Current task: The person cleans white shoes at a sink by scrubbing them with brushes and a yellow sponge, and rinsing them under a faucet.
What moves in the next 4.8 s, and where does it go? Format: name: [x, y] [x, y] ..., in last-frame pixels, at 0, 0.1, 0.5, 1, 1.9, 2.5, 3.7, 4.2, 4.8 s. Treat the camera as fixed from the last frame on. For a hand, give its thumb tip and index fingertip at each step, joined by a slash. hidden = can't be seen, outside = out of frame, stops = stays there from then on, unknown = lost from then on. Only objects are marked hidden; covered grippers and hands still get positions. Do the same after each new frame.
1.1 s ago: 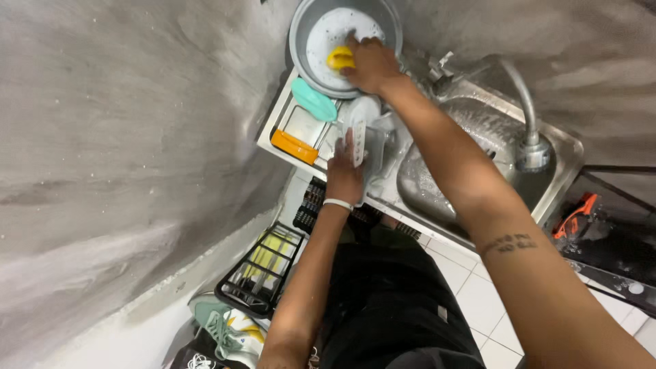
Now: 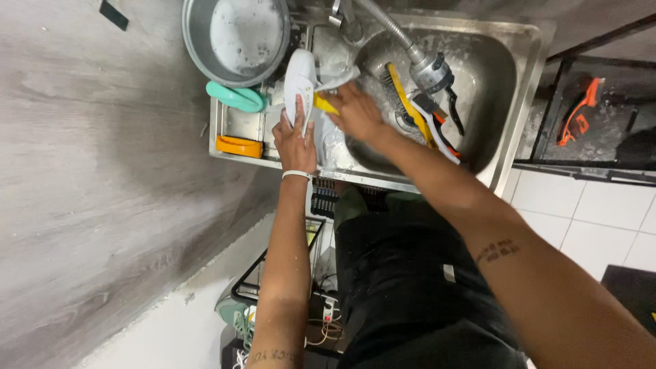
white shoe: [308, 103] [307, 100] [306, 101] [304, 97] [313, 117] [363, 132] [310, 134] [314, 129] [319, 121]
small yellow scrub brush: [326, 104] [324, 145] [326, 145] [324, 156] [341, 93] [343, 84] [252, 35] [330, 97] [336, 95]
left hand: [309, 121]/[297, 98] [307, 119]/[296, 96] [302, 119]/[292, 96] [301, 115]/[293, 92] [302, 122]/[291, 102] [358, 126]/[358, 112] [298, 121]/[295, 93] [314, 124]/[302, 90] [313, 112]/[303, 83]
right hand: [328, 116]/[323, 97] [324, 156]/[319, 139] [332, 157]/[326, 146] [322, 170]/[321, 158] [337, 109]/[341, 83] [341, 96]/[350, 70] [258, 45]/[259, 28] [331, 106]/[332, 87] [331, 105]/[334, 86]

